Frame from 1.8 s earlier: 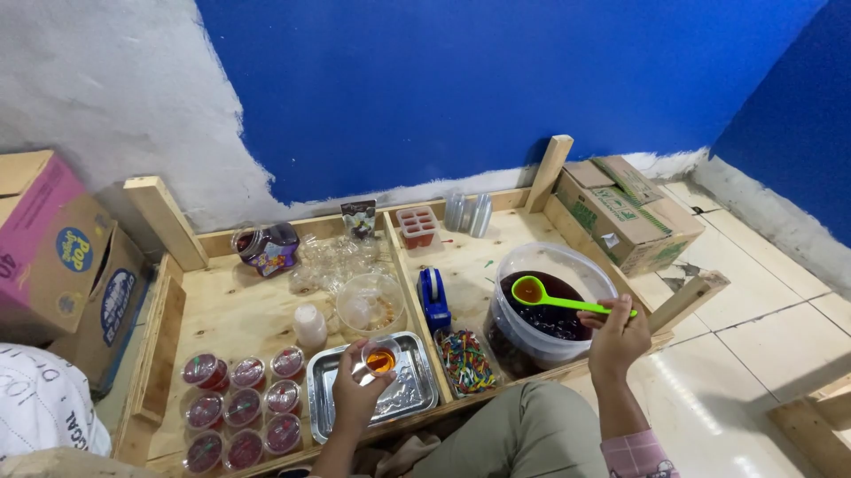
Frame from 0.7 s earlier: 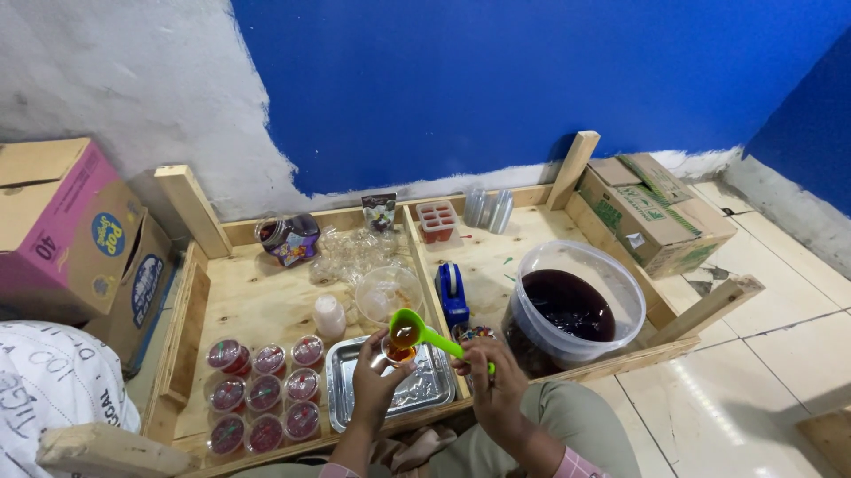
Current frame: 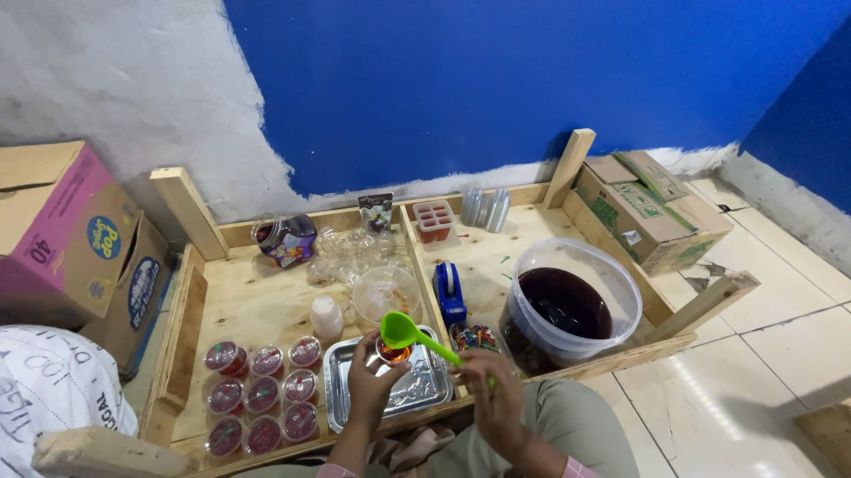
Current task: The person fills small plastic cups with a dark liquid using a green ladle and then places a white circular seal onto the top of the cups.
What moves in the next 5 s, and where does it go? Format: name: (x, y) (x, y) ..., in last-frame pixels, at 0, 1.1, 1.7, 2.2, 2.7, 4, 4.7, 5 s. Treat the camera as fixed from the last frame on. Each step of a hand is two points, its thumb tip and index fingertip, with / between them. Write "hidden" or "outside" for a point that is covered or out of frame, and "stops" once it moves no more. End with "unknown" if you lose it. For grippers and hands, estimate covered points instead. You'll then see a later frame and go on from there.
green plastic ladle: (432, 344) (577, 310) (547, 289) (452, 322) (437, 323) (446, 322) (405, 383) (393, 405)
right hand: (472, 372)/(462, 369) (620, 301)/(606, 303) (613, 278)/(591, 284) (510, 310)/(491, 317) (480, 341)/(466, 340) (514, 322)/(492, 323) (440, 355)/(432, 353) (419, 379)/(418, 378)

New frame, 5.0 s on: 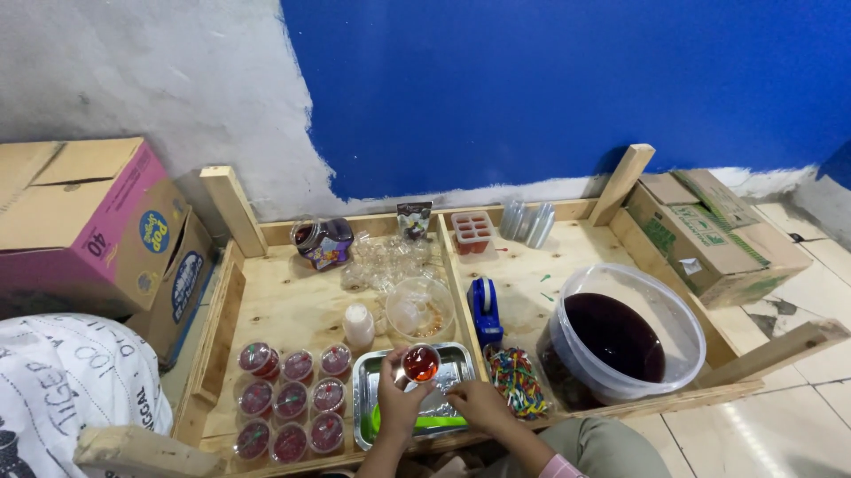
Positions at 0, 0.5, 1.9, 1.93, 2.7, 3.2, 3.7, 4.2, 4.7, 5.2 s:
small clear plastic cup: (420, 364) (421, 365) (411, 359) (411, 359) (433, 366) (435, 364) (446, 375) (452, 379) (447, 393) (446, 396)
round translucent cup lid: hidden hidden (412, 355) (412, 355) (433, 362) (434, 360) (446, 371) (452, 376) (446, 390) (446, 393)
left hand: (439, 387)/(408, 351) (437, 387)/(410, 352) (431, 377)/(391, 336) (431, 377)/(393, 336) (446, 391)/(426, 350) (429, 368)/(410, 342) (441, 375)/(416, 344) (447, 379)/(427, 352) (439, 373)/(428, 362) (439, 374)/(431, 369)
right hand: (449, 397)/(447, 396) (431, 336)/(427, 333) (428, 370)/(420, 351) (428, 373)/(421, 357) (437, 371)/(439, 355) (442, 369)/(441, 359) (464, 343)/(439, 366) (457, 345)/(443, 363) (438, 361)/(440, 379) (437, 363)/(444, 384)

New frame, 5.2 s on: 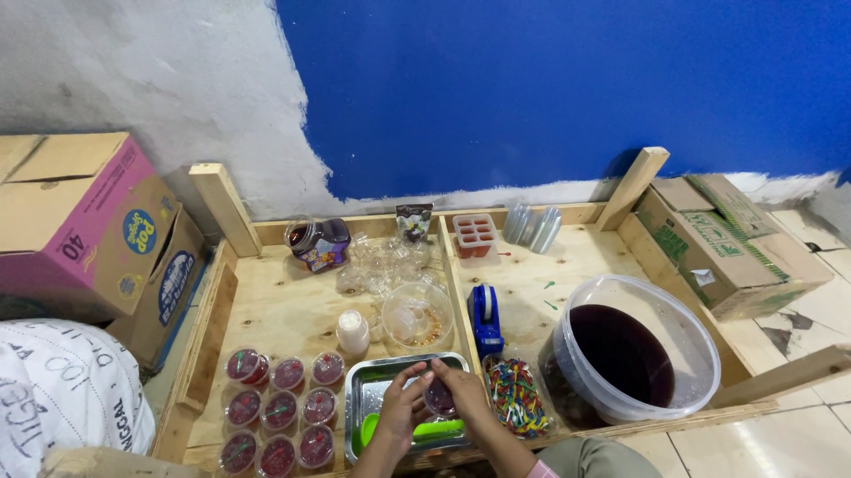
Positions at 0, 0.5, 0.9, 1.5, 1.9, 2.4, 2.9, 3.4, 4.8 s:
left hand: (433, 374)/(425, 367) (431, 372)/(426, 364) (430, 372)/(423, 362) (419, 365)/(430, 371) (424, 367)/(433, 376) (409, 368)/(435, 370) (427, 371)/(437, 381) (418, 383)/(438, 377) (417, 374)/(432, 384)
right hand: (431, 363)/(438, 384) (460, 352)/(436, 373) (456, 356)/(434, 356) (444, 357)/(423, 376) (445, 363)/(425, 379) (450, 366)/(423, 380) (446, 366)/(432, 380) (449, 366)/(433, 379) (448, 367)/(429, 370)

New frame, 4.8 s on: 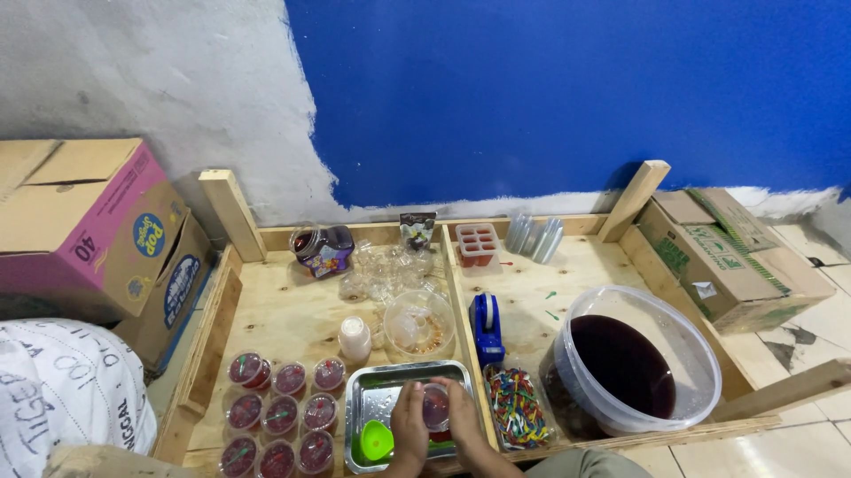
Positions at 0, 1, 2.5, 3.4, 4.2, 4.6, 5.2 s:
right hand: (449, 378)/(429, 381) (450, 380)/(425, 392) (452, 380)/(441, 398) (438, 376)/(418, 394) (459, 379)/(438, 396) (459, 384)/(440, 394) (454, 374)/(432, 392)

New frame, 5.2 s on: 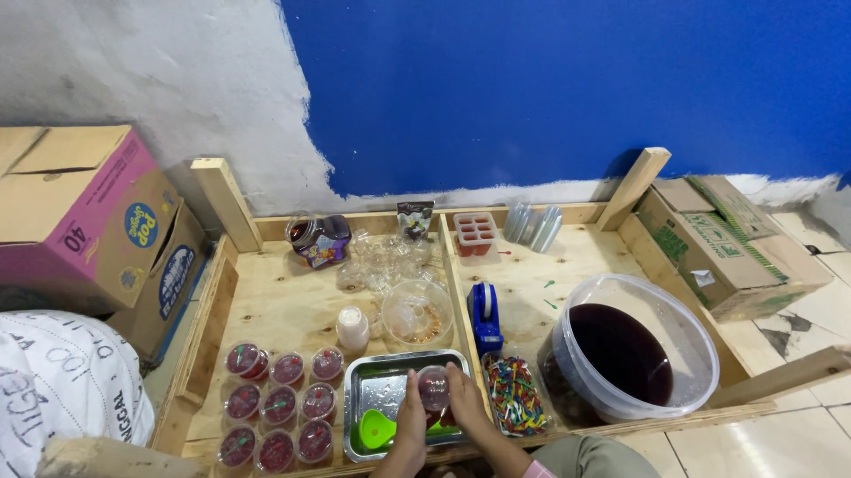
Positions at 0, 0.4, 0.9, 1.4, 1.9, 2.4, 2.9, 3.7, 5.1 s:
right hand: (453, 362)/(430, 380) (468, 357)/(469, 371) (501, 389)/(507, 373) (505, 366)/(506, 373) (449, 374)/(452, 365) (428, 392)/(434, 382) (432, 395)/(435, 385) (497, 333)/(497, 336) (450, 350)/(451, 354)

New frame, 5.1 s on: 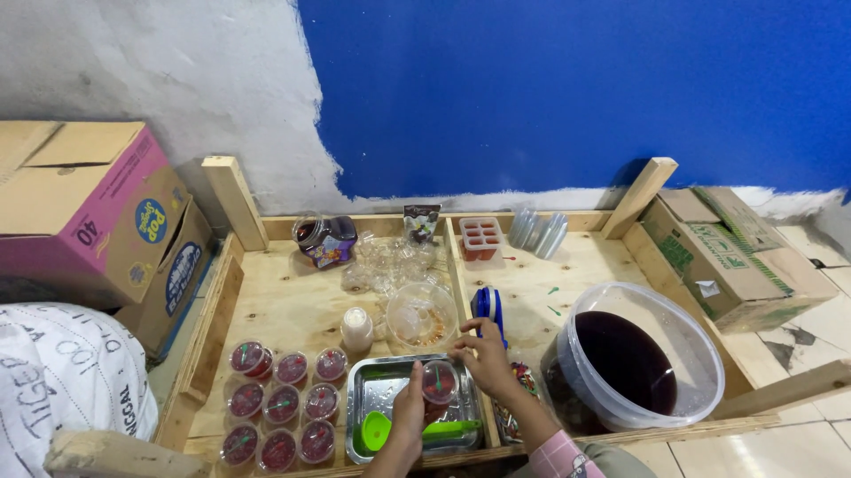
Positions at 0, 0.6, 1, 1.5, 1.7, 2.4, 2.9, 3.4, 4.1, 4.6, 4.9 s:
small clear plastic cup: (437, 388) (438, 390) (440, 389) (414, 378) (400, 371) (303, 354) (297, 357) (288, 357) stops
round translucent cup lid: (437, 381) (438, 383) (440, 382) (414, 371) (399, 365) (301, 349) (295, 353) (286, 353) stops
tiny green plastic spoon: (437, 380) (437, 383) (439, 382) (386, 369) (366, 364) (304, 348) (298, 351) (293, 352) (285, 353) stops
strip of clear tape: (460, 340) (439, 349) (439, 373) hidden hidden hidden hidden hidden hidden hidden hidden
small clear plastic cup: hidden hidden hidden hidden hidden (360, 314) (360, 314) (360, 314) (354, 317) (362, 324) (407, 344)
left hand: (419, 363)/(439, 381) (419, 360)/(441, 379) (427, 360)/(444, 377) (407, 354)/(418, 366) (393, 346)/(407, 359) (293, 352)/(300, 349) (293, 358)/(295, 347) (280, 349)/(266, 354) (333, 320)/(335, 311) (375, 337)/(345, 320) (424, 361)/(395, 322)
right hand: (451, 349)/(453, 353) (434, 367)/(436, 368) (435, 369)/(433, 337) (421, 353)/(412, 360) (410, 346)/(403, 356) (324, 339)/(317, 336) (315, 344)/(313, 341) (318, 343)/(321, 339) (365, 314)/(368, 308) (381, 318)/(390, 317) (429, 333)/(427, 321)

